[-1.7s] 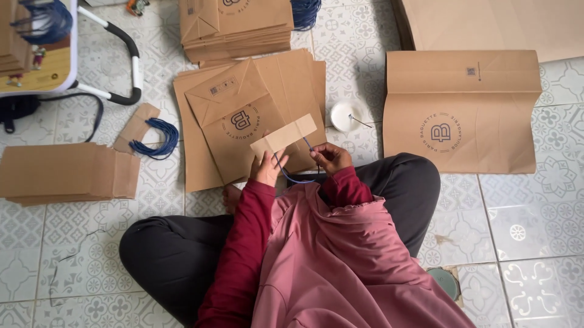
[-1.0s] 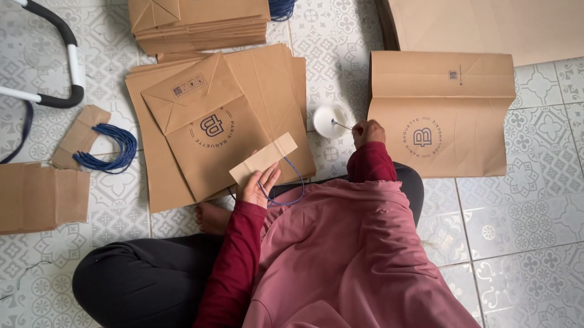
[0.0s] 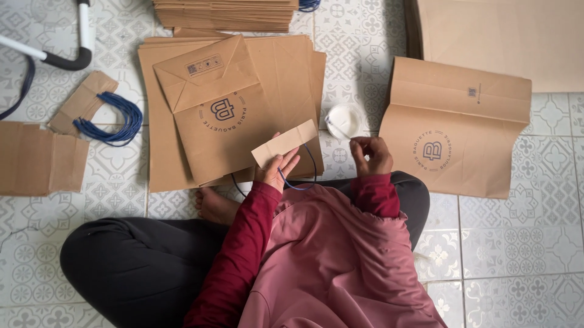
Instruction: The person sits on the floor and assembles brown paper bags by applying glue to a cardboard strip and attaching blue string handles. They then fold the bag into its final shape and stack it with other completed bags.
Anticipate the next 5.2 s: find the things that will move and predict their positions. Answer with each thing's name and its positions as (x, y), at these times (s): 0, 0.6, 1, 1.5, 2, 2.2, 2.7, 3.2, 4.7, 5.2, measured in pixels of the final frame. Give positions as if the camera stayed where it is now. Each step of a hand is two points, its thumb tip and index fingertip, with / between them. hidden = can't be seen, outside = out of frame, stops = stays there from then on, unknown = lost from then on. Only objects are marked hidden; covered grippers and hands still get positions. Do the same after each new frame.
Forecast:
thin glue applicator stick: (340, 131) (312, 147) (330, 135) (330, 136) (324, 143) (321, 145) (326, 143) (330, 142) (304, 151) (310, 152)
left hand: (284, 153)/(280, 138) (286, 157)/(283, 135) (284, 158)/(281, 135) (283, 159)/(280, 135) (282, 158)/(279, 134) (281, 157)/(278, 134) (278, 155)/(275, 132) (279, 156)/(276, 133) (282, 153)/(278, 127) (284, 152)/(280, 126)
right hand: (353, 143)/(355, 141) (322, 156)/(322, 155) (342, 147)/(341, 147) (342, 148)/(342, 148) (337, 154)/(336, 153) (334, 156)/(333, 155) (338, 153)/(337, 152) (343, 152)/(341, 150) (319, 156)/(318, 157) (324, 159)/(319, 160)

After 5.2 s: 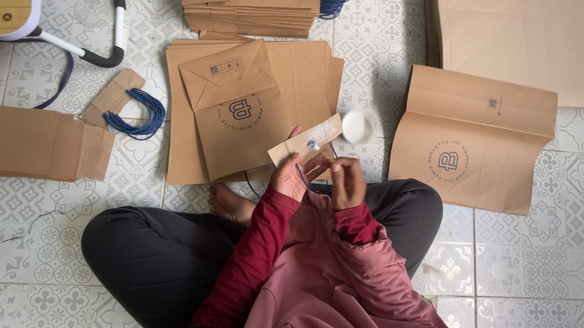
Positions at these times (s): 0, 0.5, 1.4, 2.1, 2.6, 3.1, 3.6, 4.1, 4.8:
cardboard strip with blue string handle: (305, 140) (299, 136) (311, 143) stops
thin glue applicator stick: (324, 155) (324, 154) (294, 163) (315, 154) (312, 155) (310, 159) (303, 159) (315, 156) (302, 161)
left hand: (298, 153)/(296, 129) (289, 149)/(284, 125) (309, 161)/(304, 134) (309, 164)/(307, 136) (309, 163)/(308, 135) (310, 164)/(308, 135) (309, 164)/(308, 135) (305, 164)/(302, 133) (304, 165)/(301, 134)
right hand: (338, 163)/(332, 164) (344, 162)/(341, 159) (316, 173)/(310, 173) (334, 165)/(328, 166) (333, 164)/(328, 165) (330, 165)/(325, 167) (323, 168)/(319, 169) (335, 165)/(330, 166) (321, 169)/(319, 168)

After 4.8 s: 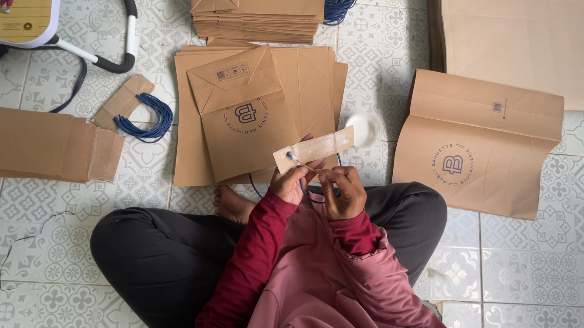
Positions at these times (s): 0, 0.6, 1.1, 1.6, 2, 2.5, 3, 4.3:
cardboard strip with blue string handle: (314, 149) (318, 153) (322, 155) (322, 156) (323, 157) (323, 155) (323, 155) (313, 150)
thin glue applicator stick: (305, 165) (306, 168) (304, 170) (305, 169) (309, 165) (313, 167) (319, 165) (341, 158)
left hand: (307, 168)/(304, 138) (310, 171)/(310, 139) (315, 176)/(316, 142) (316, 177)/(317, 143) (317, 177)/(320, 144) (317, 177)/(319, 142) (315, 178)/(316, 143) (309, 175)/(308, 138)
right hand: (323, 173)/(321, 172) (327, 169)/(323, 169) (326, 169)/(322, 170) (327, 170)/(323, 170) (329, 168)/(326, 168) (333, 168)/(331, 167) (343, 165)/(338, 165) (361, 160)/(356, 161)

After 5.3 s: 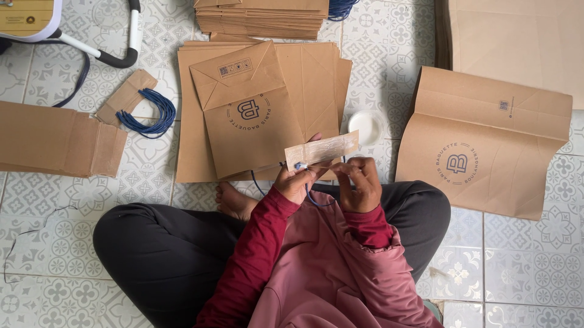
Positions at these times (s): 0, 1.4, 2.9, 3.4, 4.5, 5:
cardboard strip with blue string handle: (321, 150) (311, 146) (293, 171) (281, 182) (277, 162) (271, 162)
thin glue applicator stick: (316, 167) (385, 128) (380, 135) stops
left hand: (316, 175)/(317, 138) (305, 174)/(304, 134) (261, 158)/(260, 143) (260, 163)/(262, 155) (251, 152)/(250, 153) (252, 158)/(254, 155)
right hand: (340, 165)/(335, 167) (392, 146)/(392, 143) (315, 186)/(318, 188) (300, 196)/(305, 195) (288, 179)/(293, 176) (288, 168)/(293, 164)

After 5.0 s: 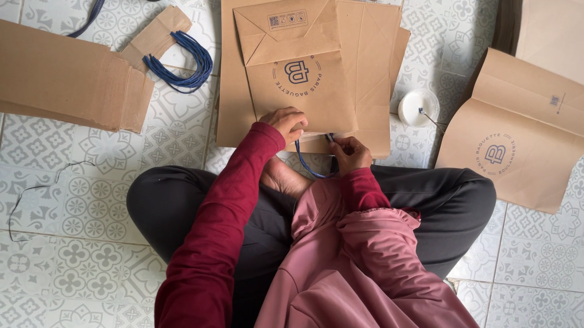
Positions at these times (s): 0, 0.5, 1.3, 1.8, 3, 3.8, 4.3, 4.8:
cardboard strip with blue string handle: (314, 136) (313, 140) (312, 141) (313, 144) (309, 106) (308, 110) stops
left hand: (300, 130)/(302, 127) (300, 135)/(302, 130) (298, 136)/(302, 133) (300, 150)/(303, 135) (283, 109)/(286, 111) (280, 115)/(279, 105) (277, 119)/(278, 108) (279, 119)/(282, 109)
right hand: (332, 145)/(337, 141) (330, 145)/(333, 142) (330, 147)/(332, 144) (328, 148)/(331, 144) (335, 98)/(337, 99) (335, 109)/(337, 105) stops

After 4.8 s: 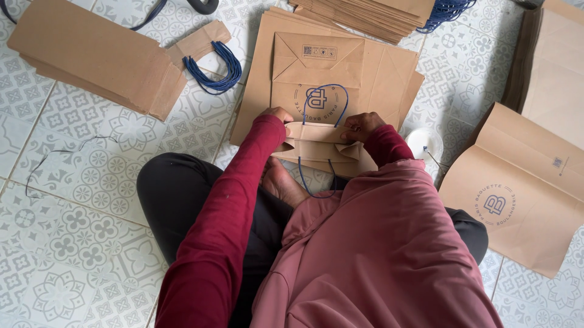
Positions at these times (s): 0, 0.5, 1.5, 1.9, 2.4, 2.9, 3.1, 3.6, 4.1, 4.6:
cardboard strip with blue string handle: (318, 133) (319, 134) (319, 135) (321, 135) (321, 134) (321, 134) (321, 134) (321, 149) hidden hidden
left hand: (289, 132)/(294, 124) (298, 131)/(302, 125) (291, 134)/(295, 124) (303, 135)/(307, 126) (307, 132)/(309, 129) (305, 134)/(303, 126) (301, 136)/(301, 128) (293, 136)/(299, 139) (292, 170)/(302, 144) (294, 168)/(299, 145)
right hand: (342, 137)/(345, 130) (342, 137)/(345, 130) (343, 141)/(345, 133) (344, 139)/(346, 136) (332, 140)/(335, 134) (335, 144)/(334, 132) (337, 140)/(339, 133) (341, 143)/(334, 140) (346, 169)/(328, 144) (299, 145)/(299, 124)

